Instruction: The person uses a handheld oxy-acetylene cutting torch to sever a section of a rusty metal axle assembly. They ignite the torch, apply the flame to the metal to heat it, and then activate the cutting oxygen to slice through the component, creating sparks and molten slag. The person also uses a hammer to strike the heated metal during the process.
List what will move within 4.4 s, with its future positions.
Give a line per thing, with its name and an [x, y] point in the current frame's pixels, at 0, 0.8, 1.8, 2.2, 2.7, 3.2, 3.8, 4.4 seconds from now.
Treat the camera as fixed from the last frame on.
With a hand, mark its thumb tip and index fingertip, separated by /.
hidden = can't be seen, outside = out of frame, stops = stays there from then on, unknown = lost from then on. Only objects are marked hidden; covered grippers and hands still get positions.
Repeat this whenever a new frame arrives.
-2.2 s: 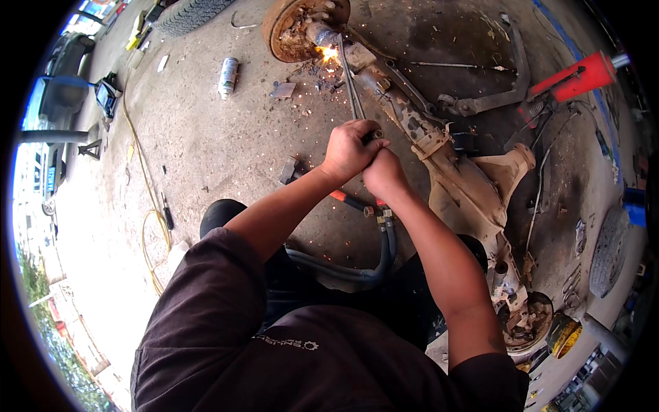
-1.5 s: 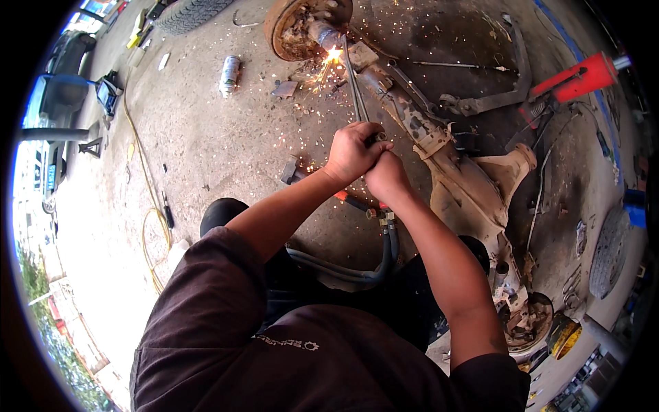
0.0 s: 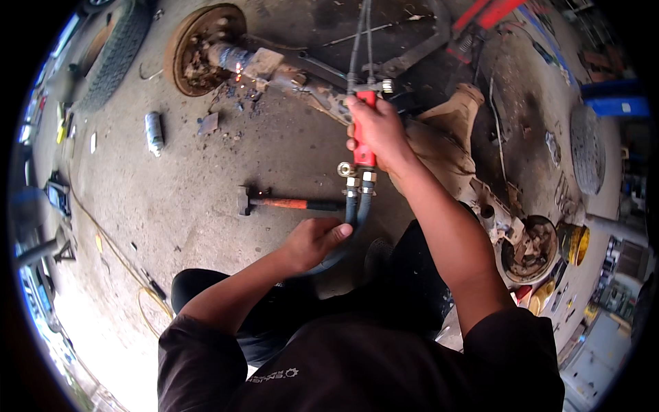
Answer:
cutting torch with red handle: [366, 100] [364, 98] [419, 124] [375, 130] [405, 145] [480, 158] hidden outside
blue twin gas hoses: [327, 260] [352, 265] [368, 305] [346, 308] [341, 320] [353, 319] [437, 251] [494, 258]
left hand: [347, 226]/[338, 237] [297, 122]/[297, 120] [337, 215]/[329, 208] [340, 258]/[340, 245] [331, 339]/[332, 312] [349, 335]/[347, 320] [402, 263]/[397, 256] [452, 274]/[443, 270]
right hand: [351, 98]/[352, 110] [351, 102]/[351, 117] [402, 126]/[401, 140] [364, 136]/[366, 146] [391, 152]/[390, 162] [461, 160]/[456, 172] unknown

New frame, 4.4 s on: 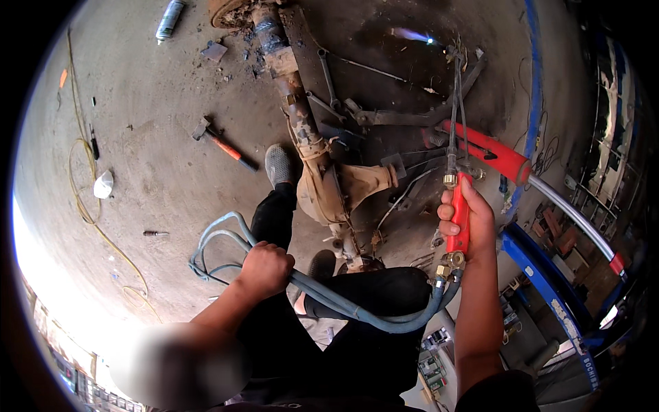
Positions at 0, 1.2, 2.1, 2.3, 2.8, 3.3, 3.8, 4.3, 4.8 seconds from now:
cutting torch with red handle: [459, 180] [503, 68] [425, 75] [411, 67] [385, 82] [384, 83] [383, 86] [410, 83] [434, 75]
blue twin gas hoses: [304, 281] [438, 248] [444, 183] [431, 171] [417, 190] [411, 185] [412, 189] [431, 173] [430, 200]
left hand: [284, 274]/[281, 270] [432, 254]/[426, 252] [436, 175]/[429, 169] [428, 82]/[420, 72] [399, 81]/[391, 76] [395, 78]/[388, 77] [397, 83]/[389, 80] [440, 113]/[433, 96] [438, 169]/[422, 161]
right hand: [469, 179]/[456, 183] [505, 67]/[499, 74] [424, 80]/[425, 89] [407, 79]/[406, 82] [396, 92]/[384, 92] [391, 87]/[385, 94] [390, 92]/[383, 99] [410, 87]/[411, 95] [432, 79]/[435, 86]

